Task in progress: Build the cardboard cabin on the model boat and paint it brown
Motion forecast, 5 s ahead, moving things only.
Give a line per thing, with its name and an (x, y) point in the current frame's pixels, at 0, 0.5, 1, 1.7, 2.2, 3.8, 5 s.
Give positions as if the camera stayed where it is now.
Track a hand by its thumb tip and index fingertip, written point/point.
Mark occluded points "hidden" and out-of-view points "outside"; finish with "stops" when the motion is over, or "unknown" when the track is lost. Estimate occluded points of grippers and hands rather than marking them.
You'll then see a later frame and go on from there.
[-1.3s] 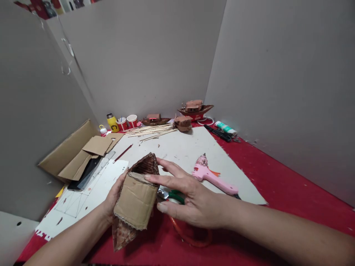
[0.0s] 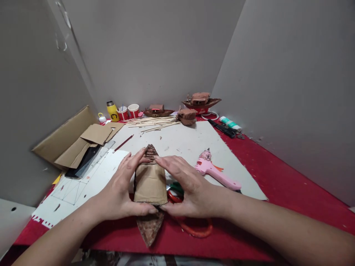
cardboard model boat with unpainted cabin: (150, 189) (151, 194) (152, 197) (154, 193) (156, 192) (152, 190) hidden
left hand: (150, 209)/(145, 151) (151, 209)/(147, 155) (153, 210)/(151, 161) (152, 207)/(144, 156) (155, 207)/(145, 158) (153, 195)/(140, 148) unknown
right hand: (162, 202)/(157, 159) (161, 211)/(157, 159) (162, 214)/(156, 163) (163, 207)/(157, 158) (165, 205)/(159, 162) (163, 199)/(162, 145) (208, 204)/(202, 191)

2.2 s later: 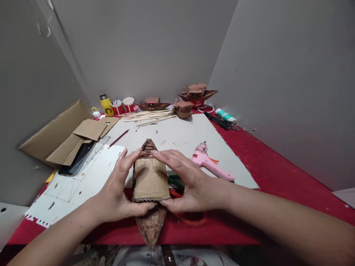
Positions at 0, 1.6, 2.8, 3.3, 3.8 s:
cardboard model boat with unpainted cabin: (151, 186) (147, 184) hidden (121, 182) (126, 207)
scissors with green and orange handles: (175, 187) (175, 187) (175, 187) (170, 196) hidden
left hand: (150, 201)/(139, 152) (148, 189)/(135, 143) unknown
right hand: (160, 198)/(153, 156) (158, 192)/(156, 138) (202, 195)/(197, 183) (195, 205)/(190, 200) unknown

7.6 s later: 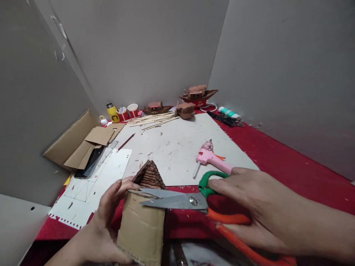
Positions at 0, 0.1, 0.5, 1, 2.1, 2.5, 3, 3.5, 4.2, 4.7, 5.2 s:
cardboard model boat with unpainted cabin: (143, 223) (143, 224) (144, 225) (145, 222) (146, 227) (147, 229) (149, 229) (154, 231) (152, 235) (155, 227) (155, 228)
scissors with green and orange handles: (209, 203) (209, 205) (212, 209) (209, 206) (214, 211) (215, 212) (218, 213) (214, 214) (215, 216) (207, 210) (209, 212)
left hand: outside/(110, 182) outside/(110, 183) outside/(113, 181) (136, 265)/(115, 183) (137, 265)/(119, 185) outside/(120, 185) (140, 254)/(131, 187) (145, 259)/(140, 190) outside/(131, 181) (146, 252)/(136, 181) (147, 258)/(139, 182)
right hand: (212, 212)/(231, 213) (213, 215)/(231, 212) (218, 219)/(232, 219) (217, 224)/(219, 214) (218, 225)/(235, 221) (222, 230)/(231, 222) (223, 224)/(237, 223) (219, 227)/(237, 224) (221, 232)/(238, 227) (211, 224)/(231, 222) (217, 226)/(232, 224)

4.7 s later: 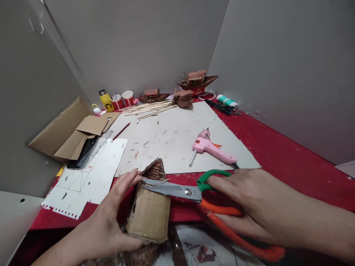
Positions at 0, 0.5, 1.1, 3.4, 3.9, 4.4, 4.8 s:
cardboard model boat with unpainted cabin: (151, 214) (151, 215) (152, 215) (154, 230) (153, 224) (145, 211) (149, 197)
scissors with green and orange handles: (202, 195) (205, 198) (204, 195) (178, 189) stops
left hand: (142, 237)/(130, 171) (143, 242)/(134, 171) (147, 240)/(137, 169) (153, 237)/(123, 177) (141, 229)/(126, 183) (139, 222)/(119, 172) (145, 205)/(123, 151)
right hand: (206, 208)/(224, 206) (211, 211)/(225, 207) (211, 204)/(226, 201) outside/(185, 195) (163, 244)/(156, 172) (156, 230)/(146, 168) (157, 211)/(148, 148)

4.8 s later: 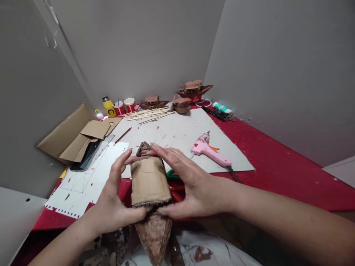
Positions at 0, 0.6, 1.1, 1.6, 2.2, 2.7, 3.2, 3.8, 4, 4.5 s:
cardboard model boat with unpainted cabin: (151, 192) (157, 181) (145, 184) (147, 175) (144, 162) (139, 148) (148, 154) (145, 157) (147, 167) (148, 178)
left hand: (146, 203)/(128, 151) (121, 172)/(118, 137) (126, 157)/(151, 152) (135, 149)/(153, 146) (135, 139)/(152, 140) (134, 153)/(138, 133) (143, 159)/(148, 139) (146, 155)/(149, 143) (145, 150)/(150, 141) (139, 143)/(149, 147)
right hand: (158, 206)/(150, 146) (163, 194)/(167, 127) (160, 213)/(154, 146) (148, 186)/(140, 131) (141, 163)/(132, 128) (164, 139)/(154, 121) (160, 159)/(149, 146) (148, 154)/(141, 154) (147, 160)/(140, 157) (141, 163)/(138, 162)

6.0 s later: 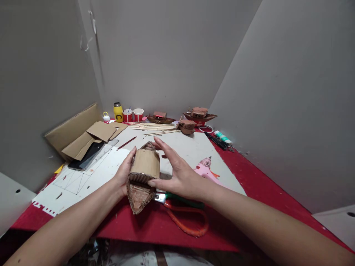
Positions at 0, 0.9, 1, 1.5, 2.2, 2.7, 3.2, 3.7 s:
cardboard model boat with unpainted cabin: (144, 174) (132, 142) (131, 142) (127, 147) (134, 152) (151, 169) (148, 166) (141, 158)
left hand: (137, 148)/(155, 153) (150, 158)/(141, 140) (138, 149)/(135, 136) (112, 135)/(138, 137) (121, 139)/(144, 142) (142, 151)/(151, 146) (138, 150)/(152, 149) (129, 144)/(151, 148)
right hand: (149, 182)/(152, 137) (150, 148)/(159, 126) (161, 145)/(164, 124) (179, 197)/(171, 189) (188, 201)/(181, 198) (150, 180)/(146, 142) (154, 181)/(150, 144) (191, 211)/(181, 207)

